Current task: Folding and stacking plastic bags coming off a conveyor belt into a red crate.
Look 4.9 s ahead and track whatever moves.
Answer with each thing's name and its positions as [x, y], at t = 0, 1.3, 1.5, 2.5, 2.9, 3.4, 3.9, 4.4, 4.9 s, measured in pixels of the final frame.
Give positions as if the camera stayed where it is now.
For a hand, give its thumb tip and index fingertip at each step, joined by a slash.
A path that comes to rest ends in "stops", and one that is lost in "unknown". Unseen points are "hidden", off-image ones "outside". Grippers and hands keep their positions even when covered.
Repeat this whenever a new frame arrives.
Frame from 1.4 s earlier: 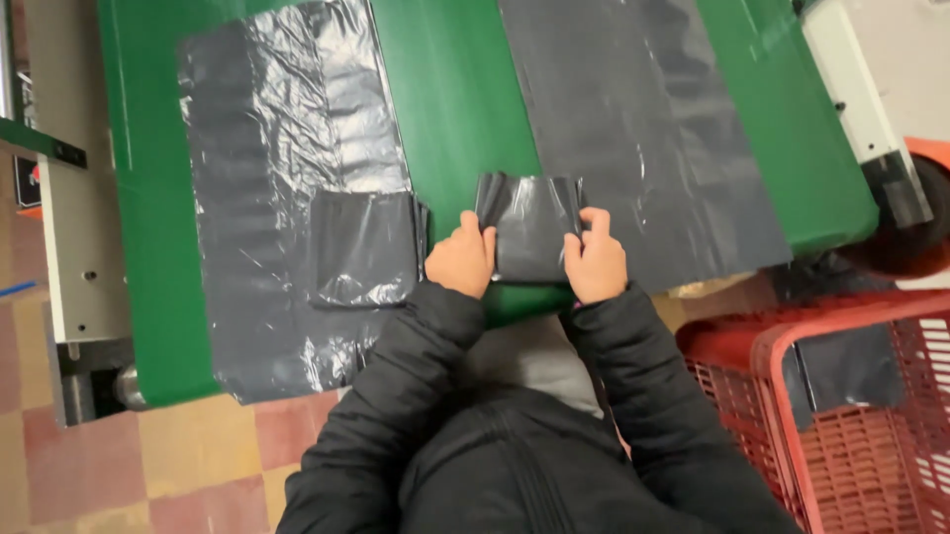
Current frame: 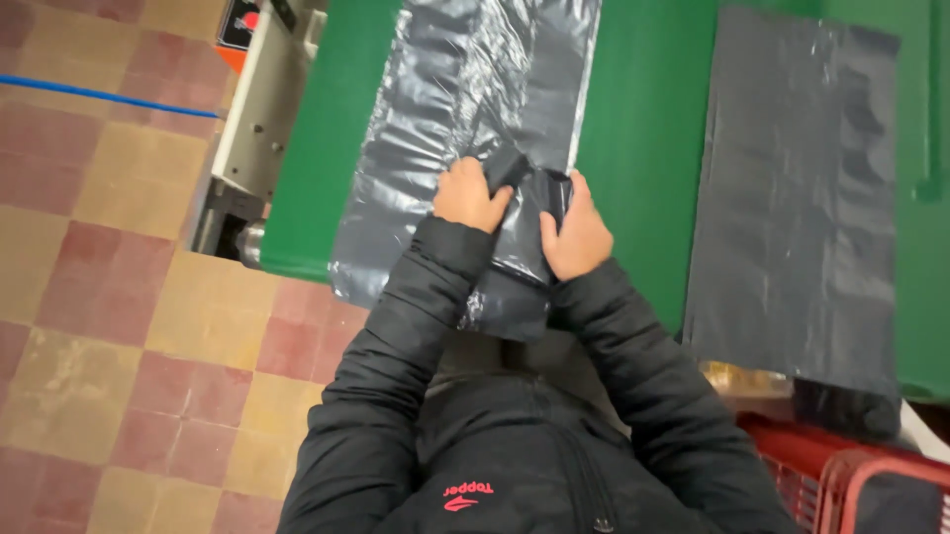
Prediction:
folded dark grey plastic bag: [524, 220] [668, 186] stops
shiny dark grey plastic bag: [478, 126] [452, 134] [455, 135] [455, 100] [453, 81] [439, 94] [450, 176] [469, 180] [487, 186]
left hand: [509, 190]/[476, 177] [365, 270]/[381, 242] [353, 271]/[366, 246] [371, 125]/[358, 127] [447, 111]/[423, 69] [356, 49]/[424, 74] [351, 145]/[345, 128] [406, 259]/[405, 249] [431, 169]/[427, 192]
right hand: [545, 215]/[580, 170] [490, 327]/[467, 282] [502, 299]/[480, 277] [531, 53]/[548, 39] [513, 57]/[524, 20] [491, 63]/[496, 55] [499, 211]/[495, 208] [443, 260]/[431, 222] [503, 234]/[493, 218]

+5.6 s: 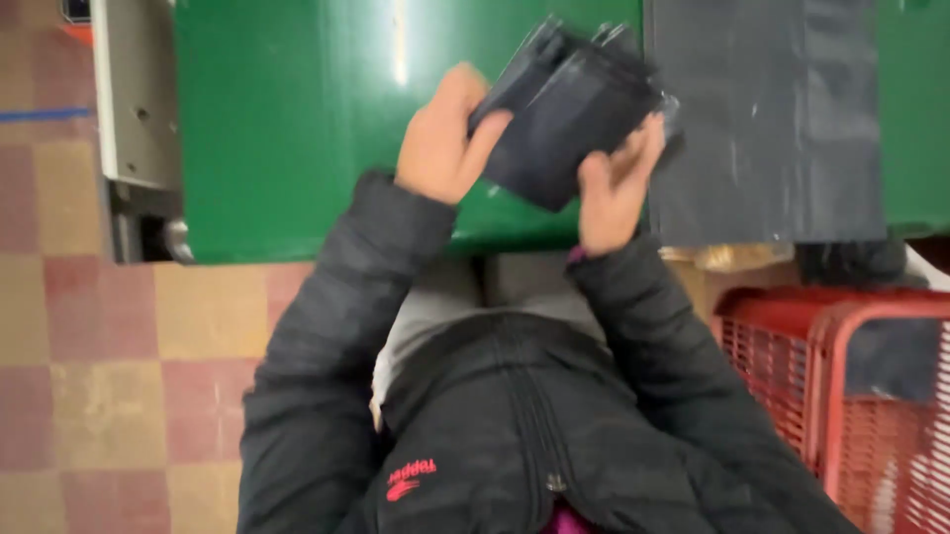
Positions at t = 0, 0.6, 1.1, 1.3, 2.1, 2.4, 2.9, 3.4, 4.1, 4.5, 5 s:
shiny dark grey plastic bag: [567, 119] [584, 123] [608, 119] [569, 132] [417, 107] stops
smooth dark grey plastic bag: [764, 111] [764, 111] [764, 111] [758, 63] [724, 84] [686, 121] [677, 104] [683, 98] [654, 117] [646, 143] [654, 149]
left hand: [502, 113]/[482, 103] [571, 82]/[534, 60] [585, 83]/[546, 64] [549, 102]/[525, 81] [671, 218]/[707, 205] [643, 234]/[678, 211] [621, 55]/[598, 70] [620, 70]/[602, 46] [585, 36]/[628, 48] [574, 73]/[567, 65] [603, 195]/[601, 191]
right hand: [593, 161]/[650, 115] [602, 136]/[664, 94] [626, 198]/[713, 131] [655, 264]/[707, 184] [710, 246]/[715, 235] [815, 282]/[822, 262] [813, 6]/outside outside [792, 34]/[801, 30] [756, 194]/[755, 181] [667, 223]/[664, 182]

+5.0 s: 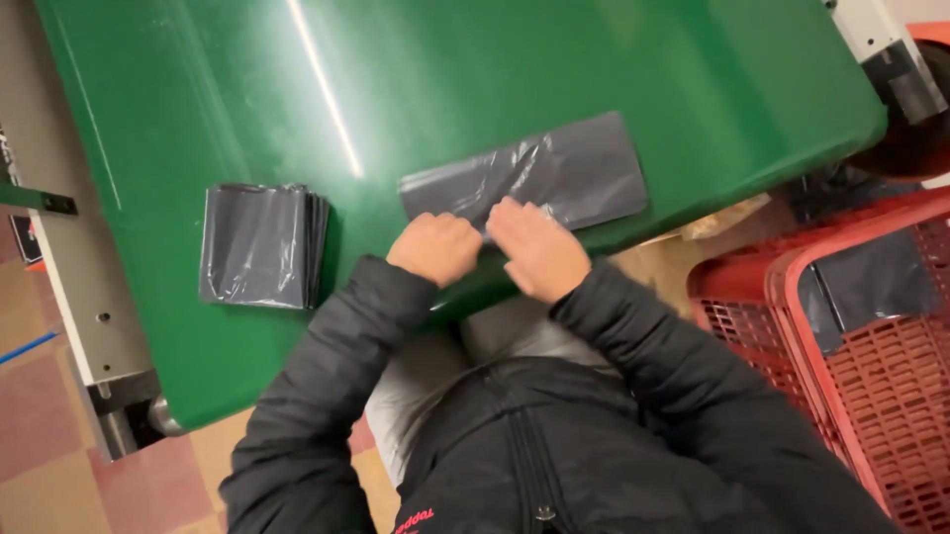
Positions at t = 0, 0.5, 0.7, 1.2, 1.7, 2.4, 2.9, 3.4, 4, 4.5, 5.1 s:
smooth dark grey plastic bag: [527, 179] [525, 197] [522, 198] [450, 230] [285, 221] [272, 223] [556, 278] outside [869, 349] hidden hidden
left hand: [464, 243]/[460, 241] [475, 197]/[471, 205] [473, 192]/[457, 185] [395, 257]/[374, 248] [239, 220]/[213, 219] [247, 201]/[201, 190] [564, 290]/[590, 242] [426, 238]/[419, 232] [263, 361]/[260, 351] [257, 377]/[254, 388] [282, 387]/[280, 394]
right hand: [514, 255]/[494, 221] [557, 229]/[545, 213] [549, 225]/[532, 204] [466, 249]/[466, 217] [298, 245]/[297, 204] [291, 218]/[310, 132] [621, 314]/[640, 253] outside outside [460, 283]/[443, 268] [394, 364]/[354, 355]

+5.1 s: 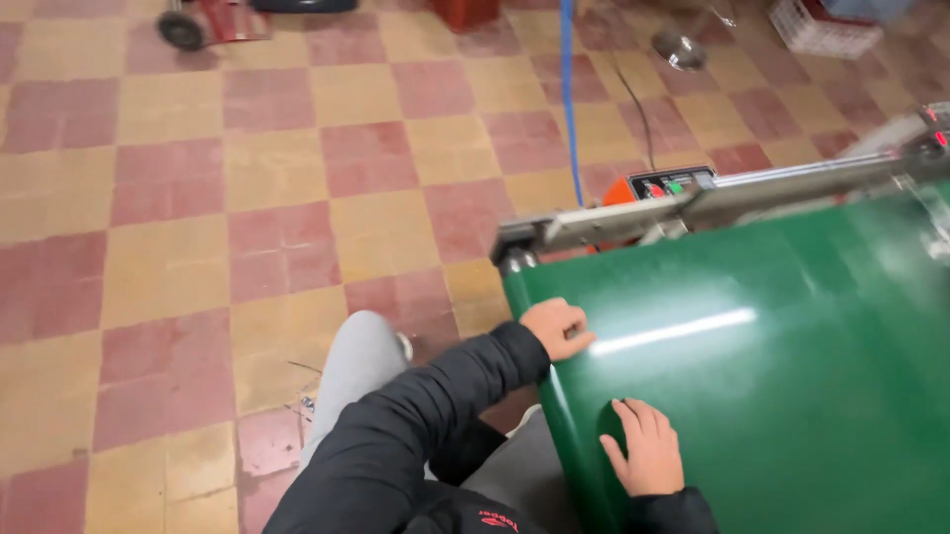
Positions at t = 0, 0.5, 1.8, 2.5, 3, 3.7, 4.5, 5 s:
left hand: [592, 339]/[577, 333] [326, 346]/[323, 353] [560, 170]/[566, 130] [587, 163]/[578, 146] [586, 150]/[580, 102] [515, 287]/[527, 255] [529, 295]/[537, 262] [508, 297]/[524, 268]
right hand: [605, 437]/[617, 401] [535, 332]/[549, 295] [522, 290]/[551, 253] [629, 411]/[610, 368] [632, 477]/[622, 435] [613, 457]/[610, 445] [545, 451]/[603, 455] [543, 462]/[603, 468]

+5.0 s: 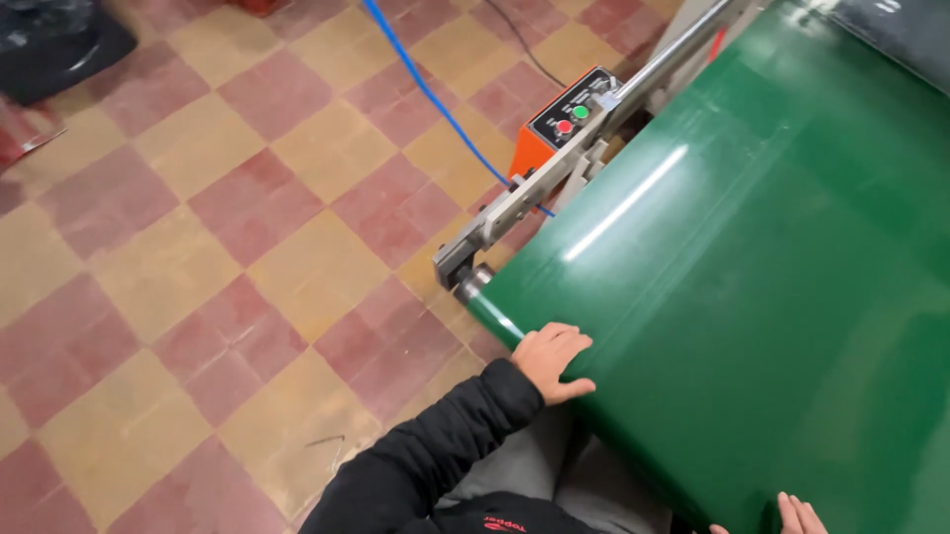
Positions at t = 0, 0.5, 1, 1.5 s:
left hand: [592, 387]/[588, 341] [582, 392]/[575, 340] [598, 369]/[582, 313] [803, 526]/[811, 487]
right hand: [709, 511]/[776, 489] [709, 499]/[780, 467] [723, 499]/[792, 472] [741, 495]/[747, 459]

